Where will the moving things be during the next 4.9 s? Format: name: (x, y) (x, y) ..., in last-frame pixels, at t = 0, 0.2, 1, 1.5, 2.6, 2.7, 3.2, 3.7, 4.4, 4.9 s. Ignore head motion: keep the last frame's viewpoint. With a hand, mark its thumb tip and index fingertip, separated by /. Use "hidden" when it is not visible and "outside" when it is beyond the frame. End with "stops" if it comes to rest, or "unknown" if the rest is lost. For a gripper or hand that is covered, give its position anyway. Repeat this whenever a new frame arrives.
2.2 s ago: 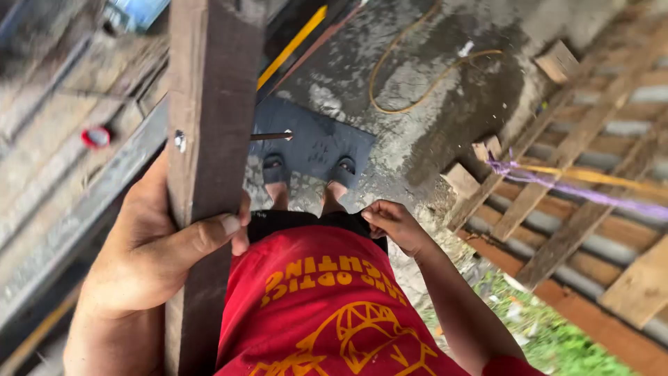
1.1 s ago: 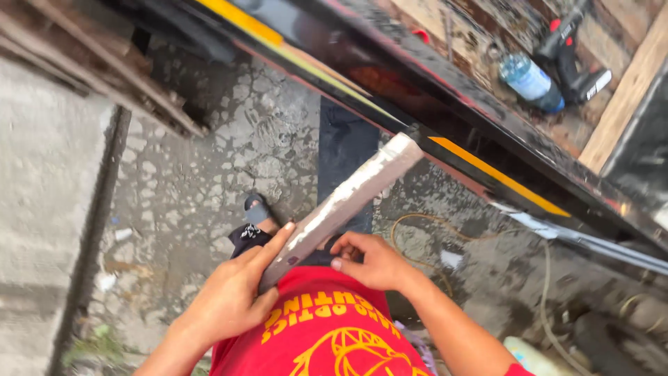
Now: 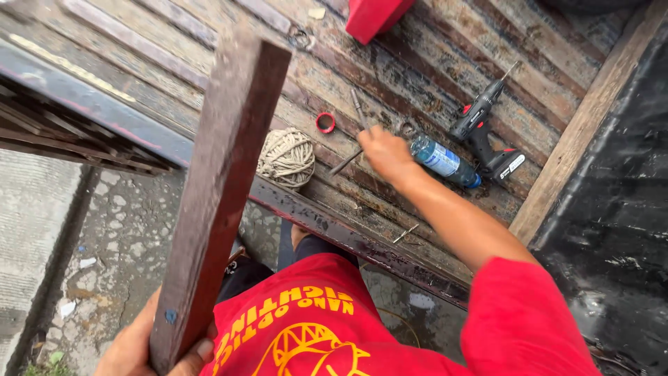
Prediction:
brown wooden plank with a bolt: (188, 298) (188, 266) (259, 348) (332, 310) (480, 249) (482, 258) (482, 276) (477, 297) (500, 255) (502, 302)
Y-shaped metal socket wrench: (372, 143) (449, 136) (483, 363) outside outside outside outside outside (496, 364) outside
left hand: (206, 337)/(194, 272) (206, 328)/(208, 275) outside outside/(315, 357) (436, 307)/(463, 262) (438, 316)/(460, 272) (433, 335)/(450, 299) (429, 352)/(445, 320) (450, 306)/(459, 277) (454, 343)/(480, 311)
right hand: (371, 146)/(367, 142) (426, 133)/(437, 122) (444, 351)/(436, 315) outside/(487, 360) (465, 368)/(455, 347) (465, 375)/(457, 353) outside outside/(480, 375) outside/(525, 373) outside

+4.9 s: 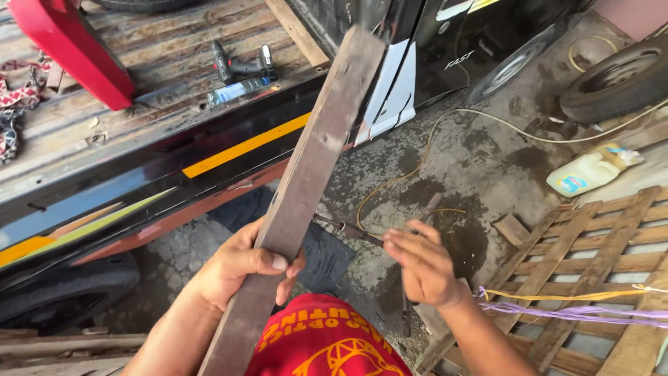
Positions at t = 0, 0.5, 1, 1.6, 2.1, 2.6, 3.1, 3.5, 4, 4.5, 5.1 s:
brown wooden plank with a bolt: (291, 211) (315, 197) (305, 178) (327, 217) (345, 213) (346, 133) (381, 150) (377, 160) (386, 149) (392, 196) (381, 167)
Y-shaped metal socket wrench: (400, 247) (411, 239) (430, 218) (447, 235) (378, 232) (371, 218) (400, 243) (382, 229) (399, 244) (386, 261) (417, 260)
left hand: (278, 265)/(306, 224) (307, 244)/(327, 215) (314, 195)/(319, 199) (343, 240)/(337, 235) (345, 248)/(321, 207) (367, 163)/(346, 155) (384, 195)/(358, 171) (387, 201)/(344, 176) (388, 192)/(374, 159) (379, 236)/(371, 188) (385, 204)/(374, 187)
right hand: (412, 252)/(395, 239) (408, 243)/(397, 227) (438, 242)/(465, 186) (429, 238)/(439, 206) (380, 212)/(368, 230) (369, 233)/(394, 199) (420, 235)/(391, 226) (404, 236)/(393, 215) (376, 254)/(405, 230) (388, 239)/(371, 253) (409, 298)/(426, 250)

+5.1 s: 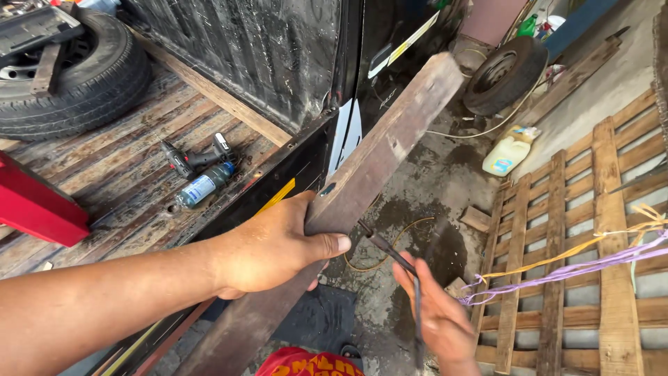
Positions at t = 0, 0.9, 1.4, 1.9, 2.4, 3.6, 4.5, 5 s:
brown wooden plank with a bolt: (338, 207) (375, 229) (361, 212) (358, 221) (342, 212) (401, 295) (397, 286) (336, 207)
Y-shaped metal socket wrench: (415, 274) (396, 274) (412, 273) (419, 284) (426, 285) (390, 279) (396, 271) (444, 294)
left hand: (350, 240)/(340, 224) (362, 272)/(349, 230) (370, 256)/(350, 219) (354, 263)/(352, 225) (349, 247)/(347, 206) (365, 320)/(381, 264) (370, 313)/(370, 274) (335, 245)/(336, 238)
right hand: (421, 313)/(421, 262) (409, 249)/(391, 252) (390, 292)/(418, 257) (419, 263)/(410, 288) (438, 305)/(450, 258) (382, 256)/(382, 272) (411, 256)/(391, 251) (403, 310)/(444, 268)

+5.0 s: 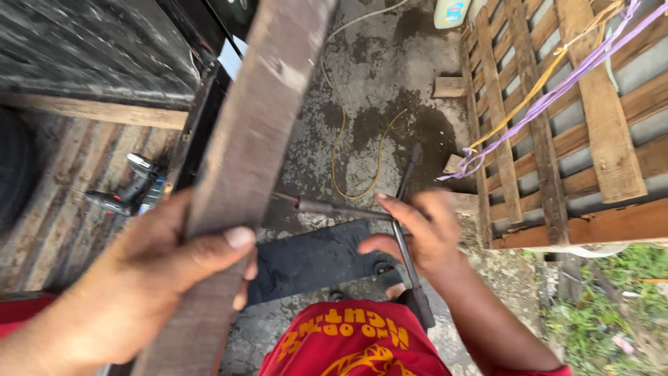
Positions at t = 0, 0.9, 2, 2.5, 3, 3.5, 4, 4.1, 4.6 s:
brown wooden plank with a bolt: (234, 188) (212, 193) (238, 197) (238, 203) (232, 179) (252, 189) (273, 151) (275, 141) (360, 212)
Y-shaped metal socket wrench: (395, 217) (363, 225) (361, 223) (401, 232) (366, 218) (396, 232) (371, 166) (378, 157) hidden
left hand: (249, 235)/(254, 219) (235, 245)/(236, 226) (250, 252)/(248, 236) (249, 257)/(250, 242) (244, 235)/(243, 224) (257, 237)/(263, 220) (287, 181)/(277, 179) (292, 165)/(284, 167) (365, 228)/(354, 209)
right hand: (362, 250)/(385, 193) (384, 235)/(388, 180) (376, 222)/(372, 194) (374, 233)/(377, 209) (380, 213)/(363, 196) (371, 246)/(376, 208) (373, 153)/(370, 156) (389, 151)/(391, 135) (371, 196)/(385, 174)

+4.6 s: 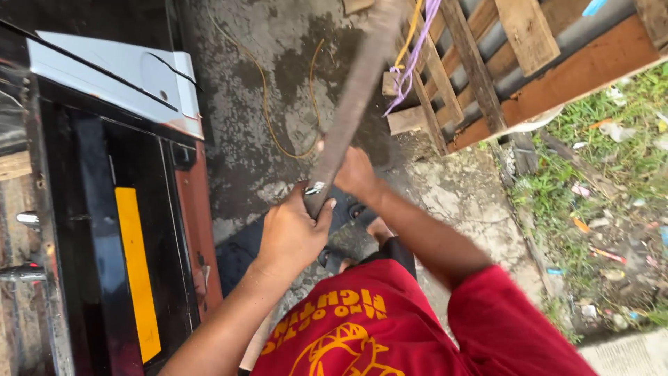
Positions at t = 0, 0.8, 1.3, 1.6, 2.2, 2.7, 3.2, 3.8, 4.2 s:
brown wooden plank with a bolt: (318, 188) (327, 185) (333, 200) (288, 168) (282, 169) (214, 161) (223, 178) (204, 147) (247, 144)
Y-shaped metal socket wrench: hidden hidden hidden (363, 169) (354, 182) (379, 170) (348, 184) (333, 142) (350, 146)
left hand: (328, 205)/(312, 186) (334, 204)/(314, 177) (331, 225)/(325, 203) (305, 197)/(297, 198) (294, 202)/(294, 196) (226, 197)/(247, 191) (244, 225)/(253, 208) (224, 165)/(231, 157) (270, 179)/(260, 174)
right hand: (335, 160)/(345, 133) (335, 146)/(382, 126) (341, 171)/(358, 149) (341, 176)/(358, 173) (335, 191)/(331, 170) (357, 184)/(341, 147) (345, 166)/(328, 156) (315, 167)/(319, 129) (345, 127)/(342, 126)

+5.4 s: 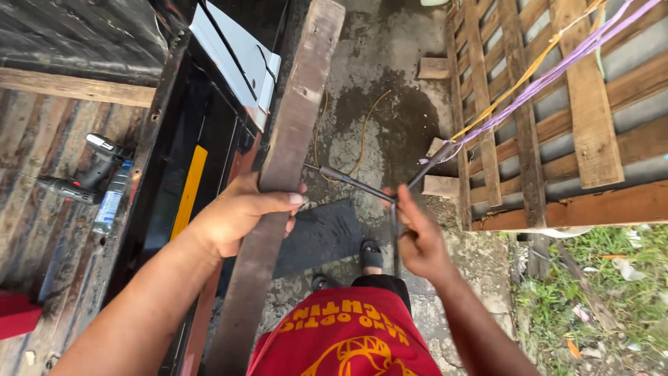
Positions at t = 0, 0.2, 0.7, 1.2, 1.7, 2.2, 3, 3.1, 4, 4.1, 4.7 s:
brown wooden plank with a bolt: (283, 167) (283, 165) (307, 180) (283, 173) (268, 197) (221, 240) (47, 350) (54, 341) (53, 320) stops
Y-shaped metal socket wrench: (395, 200) (405, 197) (400, 218) (392, 201) (390, 198) (337, 205) (82, 217) (99, 227) (93, 317) (92, 329) (92, 329)
plastic water bottle with blue cap: (112, 200) (112, 200) (112, 200) (112, 200) (112, 200) (112, 200) (112, 200) (112, 200) (112, 200) (112, 200) (103, 244)
left hand: (298, 202)/(302, 192) (295, 202)/(301, 194) (316, 220)/(311, 210) (300, 206)/(300, 200) (286, 225)/(288, 221) (235, 300)/(256, 267) outside/(115, 362) outside/(118, 356) (75, 360)/(109, 331) stops
right hand: (415, 211)/(414, 179) (393, 217)/(404, 182) (394, 188)/(392, 230) (402, 209)/(409, 173) (378, 209)/(379, 183) (333, 169)/(369, 200) (177, 158)/(161, 149) (169, 183)/(158, 175) (205, 257)/(195, 259) (186, 229)/(173, 228) (171, 203)/(133, 193)

